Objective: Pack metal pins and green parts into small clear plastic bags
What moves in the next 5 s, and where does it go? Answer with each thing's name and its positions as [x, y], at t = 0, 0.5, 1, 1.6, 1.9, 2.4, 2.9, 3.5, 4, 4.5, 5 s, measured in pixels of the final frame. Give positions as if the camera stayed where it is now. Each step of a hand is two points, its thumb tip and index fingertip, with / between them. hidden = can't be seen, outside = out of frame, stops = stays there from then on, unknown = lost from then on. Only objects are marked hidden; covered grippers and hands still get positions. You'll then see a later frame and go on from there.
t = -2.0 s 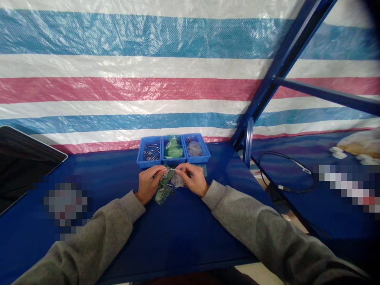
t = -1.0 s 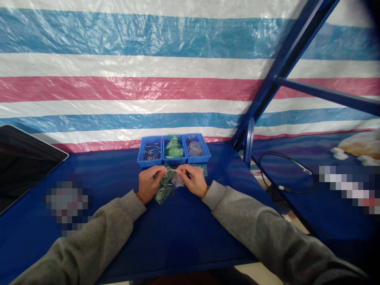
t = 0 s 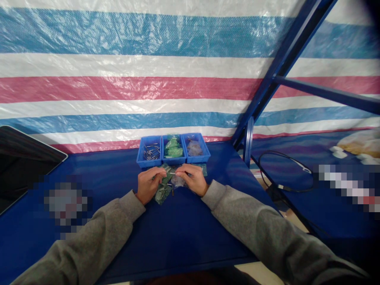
bunch of small plastic bags with green parts and pins: [167, 185] [167, 185] [167, 185] [167, 185] [167, 185] [167, 185] [167, 185] [167, 185] [167, 185] [174, 180] [174, 179]
left hand: [164, 172]/[167, 176] [163, 174]/[168, 179] [166, 173]/[168, 173] [166, 172]/[167, 172] [166, 172]/[167, 173] [167, 173]/[168, 172] [168, 173]/[169, 171] [158, 162]/[160, 159] [168, 171]/[169, 161] [174, 197]/[171, 170] [174, 195]/[173, 171]
right hand: [177, 174]/[175, 176] [177, 177]/[172, 179] [178, 173]/[175, 171] [178, 172]/[176, 171] [178, 172]/[176, 170] [176, 173]/[174, 174] [176, 174]/[172, 175] [175, 174]/[173, 175] [177, 172]/[173, 172] [186, 191]/[181, 171] [182, 188]/[177, 172]

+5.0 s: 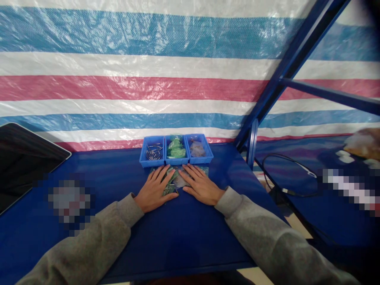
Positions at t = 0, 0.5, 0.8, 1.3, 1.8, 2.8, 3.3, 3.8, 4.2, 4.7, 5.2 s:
left hand: [177, 196]/[176, 171] [176, 193]/[176, 173] [177, 193]/[177, 174] [178, 191]/[177, 173] [177, 189]/[178, 173] [177, 188]/[177, 172] [176, 186]/[178, 172] [173, 185]/[173, 169] [166, 192]/[170, 175] [170, 185]/[176, 175] [171, 185]/[174, 174]
right hand: [185, 190]/[180, 173] [186, 188]/[185, 169] [184, 187]/[184, 170] [183, 188]/[183, 168] [182, 188]/[183, 167] [188, 190]/[188, 169] [184, 185]/[182, 170] [190, 181]/[189, 168] [190, 189]/[189, 173] [186, 183]/[187, 174] [190, 181]/[189, 169]

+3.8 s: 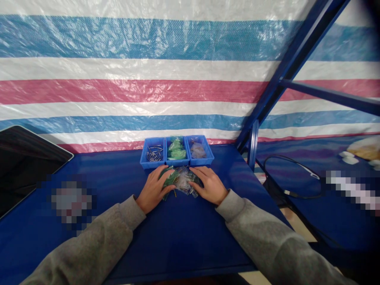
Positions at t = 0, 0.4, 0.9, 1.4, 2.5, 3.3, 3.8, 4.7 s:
left hand: [174, 187]/[174, 171] [167, 193]/[171, 176] [171, 187]/[176, 176] [171, 186]/[174, 175] [172, 183]/[174, 171] [172, 185]/[174, 173] [166, 178]/[168, 169] [163, 174]/[162, 161]
right hand: [191, 183]/[189, 169] [191, 190]/[190, 174] [187, 184]/[188, 175] [190, 182]/[190, 170] [193, 178]/[189, 171] [192, 181]/[187, 168] [202, 170]/[197, 163] [198, 173]/[198, 157]

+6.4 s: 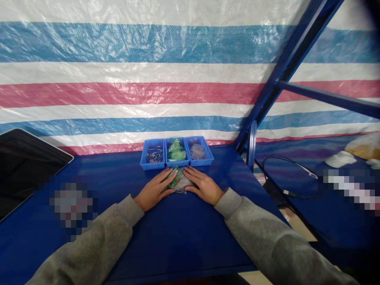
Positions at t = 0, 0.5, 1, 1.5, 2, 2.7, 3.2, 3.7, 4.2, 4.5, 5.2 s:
right hand: [186, 190]/[182, 173] [186, 189]/[181, 172] [184, 188]/[181, 172] [187, 184]/[185, 179] [178, 197]/[180, 194] [180, 195]/[181, 194] [184, 181]/[184, 183] [181, 172]/[180, 171] stops

